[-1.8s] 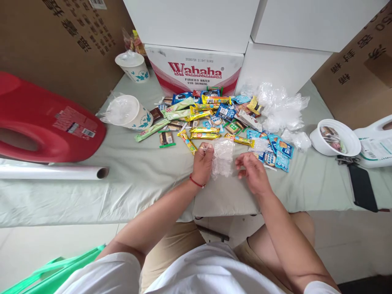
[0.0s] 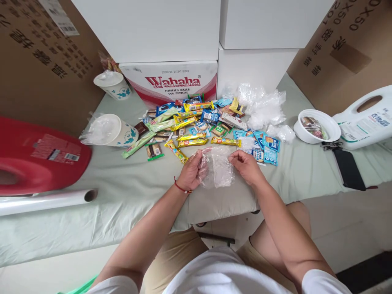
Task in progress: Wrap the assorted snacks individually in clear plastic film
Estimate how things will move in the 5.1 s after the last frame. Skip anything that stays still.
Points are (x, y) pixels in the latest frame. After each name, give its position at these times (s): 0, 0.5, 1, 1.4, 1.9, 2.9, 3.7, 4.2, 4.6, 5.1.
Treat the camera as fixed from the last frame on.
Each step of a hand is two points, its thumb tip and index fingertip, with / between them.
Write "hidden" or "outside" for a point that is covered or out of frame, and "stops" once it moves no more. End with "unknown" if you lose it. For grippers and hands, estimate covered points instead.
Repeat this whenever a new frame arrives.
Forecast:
clear plastic film sheet: (217, 167) (218, 164) (225, 161) (220, 159) (212, 171) (214, 237) (219, 214) (216, 214) (215, 212) (219, 217)
left hand: (204, 149)/(210, 151) (200, 145)/(206, 148) (195, 143)/(202, 147) (198, 144)/(204, 151) (189, 152)/(197, 155) (215, 220)/(212, 210) (167, 194)/(166, 197) (212, 206)/(206, 204) (216, 213)/(210, 207) (197, 212)/(193, 206)
right hand: (227, 158)/(230, 161) (238, 154)/(242, 157) (263, 146)/(267, 148) (222, 175)/(221, 170) (216, 177)/(218, 180) (237, 222)/(239, 214) (268, 186)/(271, 184) (244, 193)/(247, 189) (265, 195)/(258, 187) (248, 191)/(251, 188)

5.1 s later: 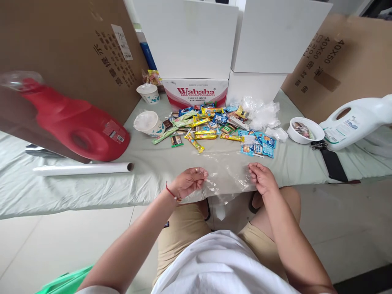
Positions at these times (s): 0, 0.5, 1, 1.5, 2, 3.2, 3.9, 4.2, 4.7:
clear plastic film sheet: (227, 177) (213, 173) (226, 171) (222, 183) stops
bunch of yellow snack bars: (205, 136) (205, 136) (205, 136) (204, 137) (202, 136) (218, 157) (218, 168) (216, 170) (219, 168)
right hand: (247, 165)/(250, 168) (242, 167)/(246, 173) (255, 164)/(258, 168) (231, 136)/(232, 133) (192, 145)/(196, 141) (226, 160)/(219, 150) (222, 165)/(218, 161) (216, 184)/(210, 159) (223, 185)/(222, 176)

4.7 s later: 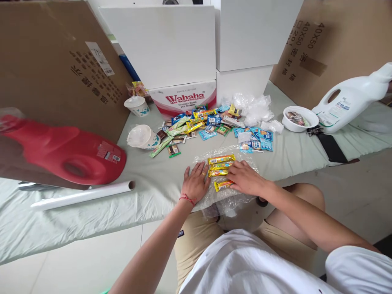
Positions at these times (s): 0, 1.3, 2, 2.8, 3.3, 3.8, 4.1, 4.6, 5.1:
clear plastic film sheet: (228, 183) (228, 183) (228, 183) (226, 175) (218, 168) (229, 161) (228, 164) (221, 171) (230, 163)
bunch of yellow snack bars: (221, 170) (217, 171) (224, 166) (225, 166) (225, 166) (226, 165) (227, 166) (222, 171) (227, 164)
left hand: (208, 177)/(209, 165) (208, 176)/(207, 165) (204, 173)/(204, 164) (199, 194)/(204, 195) (184, 172)/(181, 168) (212, 167)/(213, 166) (213, 166)/(215, 165) (201, 174)/(199, 167) (219, 164)/(221, 163)
right hand: (228, 187)/(226, 178) (220, 178)/(212, 165) (233, 170)/(227, 159) (250, 169)/(246, 171) (237, 153)/(237, 151) (234, 146)/(232, 143) (215, 154)/(214, 154) (224, 175)/(217, 178) (227, 176)/(219, 179)

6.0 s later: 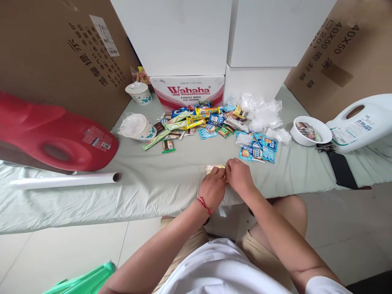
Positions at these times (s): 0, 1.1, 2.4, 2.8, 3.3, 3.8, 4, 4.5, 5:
clear plastic film sheet: (216, 170) (215, 174) (316, 127) stops
bunch of yellow snack bars: (216, 170) (215, 174) (316, 127) stops
clear plastic film sheet: (244, 139) (244, 139) (244, 139) (242, 139) (231, 149) (226, 148) (226, 139) (230, 144) (234, 152)
left hand: (224, 180)/(229, 180) (208, 177)/(210, 157) (162, 204)/(166, 197) (162, 200)/(165, 196) (215, 154)/(215, 154) (228, 156)/(226, 142) (227, 151)/(225, 146) (219, 149)/(216, 147) (221, 148)/(223, 151)
right hand: (229, 166)/(228, 170) (221, 178)/(214, 169) (329, 116)/(324, 118) (252, 139)/(246, 138) (235, 150)/(235, 153) (236, 151)/(235, 153) (245, 145)/(241, 147) (241, 145)/(242, 147) (244, 143)/(245, 145)

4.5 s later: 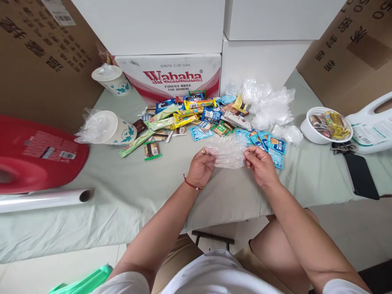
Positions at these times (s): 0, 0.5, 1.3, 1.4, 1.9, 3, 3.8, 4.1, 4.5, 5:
clear plastic film sheet: (228, 152) (234, 163) (231, 175) (231, 175) (235, 169) (241, 167) (247, 168) (237, 169) (233, 173) (218, 195)
left hand: (215, 157)/(211, 154) (217, 159)/(220, 161) (223, 154)/(220, 162) (221, 152)/(220, 162) (224, 158)/(220, 159) (213, 152)/(208, 154) (226, 166)/(220, 151) (227, 168)/(220, 150) (227, 159)/(220, 157) (180, 188)/(175, 189)
right hand: (243, 153)/(244, 153) (246, 150)/(247, 150) (241, 158)/(240, 157) (243, 158)/(242, 156) (252, 150)/(253, 144) (273, 139)/(275, 138) (214, 175)/(222, 171) (226, 163)/(225, 169) (232, 163)/(231, 169) (260, 209)/(260, 213)

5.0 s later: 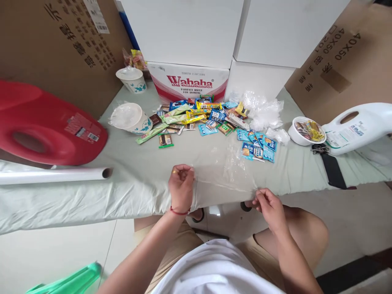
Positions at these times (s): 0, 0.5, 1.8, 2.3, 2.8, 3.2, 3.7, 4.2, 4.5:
clear plastic film sheet: (225, 171) (211, 175) (215, 171) stops
pair of yellow snack bars: (209, 105) (209, 105) (202, 106) (213, 111) (214, 114) (213, 167) stops
yellow snack bar: (196, 118) (196, 118) (196, 118) (196, 118) (196, 118) (196, 118) (195, 102) (216, 109) (227, 113)
left hand: (194, 168)/(189, 169) (190, 185)/(196, 182) (202, 160)/(199, 149) (201, 160)/(198, 149) (202, 160)/(199, 149) (198, 159)/(199, 149) stops
right hand: (256, 189)/(256, 195) (224, 160)/(227, 156) (201, 112)/(201, 109) (197, 126)/(194, 117) (214, 129)/(214, 123) (213, 165)/(210, 155) (196, 105)/(197, 103) unknown

